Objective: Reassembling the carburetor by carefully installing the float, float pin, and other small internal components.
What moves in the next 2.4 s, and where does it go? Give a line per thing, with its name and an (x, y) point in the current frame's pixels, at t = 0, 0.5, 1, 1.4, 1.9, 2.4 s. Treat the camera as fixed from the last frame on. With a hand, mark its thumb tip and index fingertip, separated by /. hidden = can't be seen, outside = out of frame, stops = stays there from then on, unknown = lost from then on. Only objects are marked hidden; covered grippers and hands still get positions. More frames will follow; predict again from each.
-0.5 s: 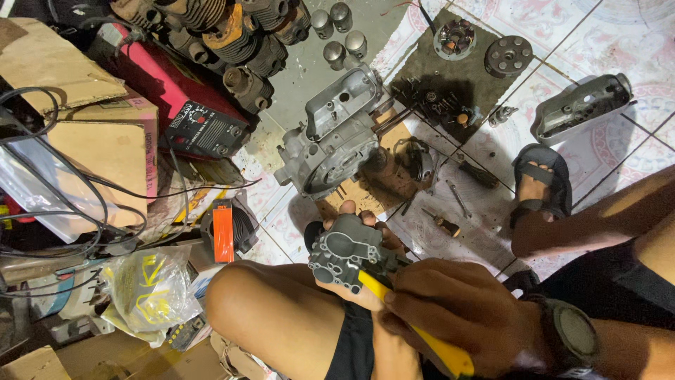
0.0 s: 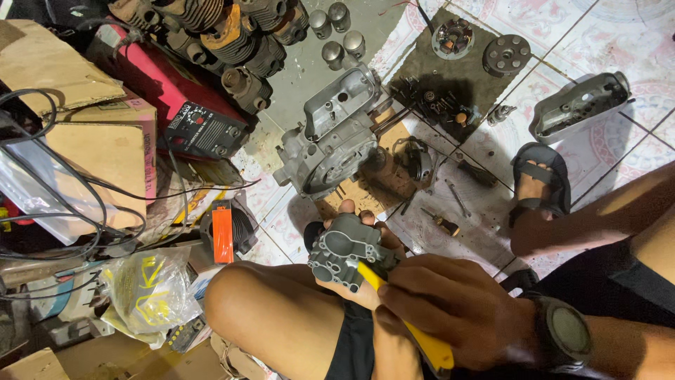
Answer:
left hand: (318, 256)/(338, 216) (322, 264)/(331, 227) (322, 259)/(336, 218) (320, 264)/(336, 212) (320, 269)/(330, 223) (320, 261)/(328, 228)

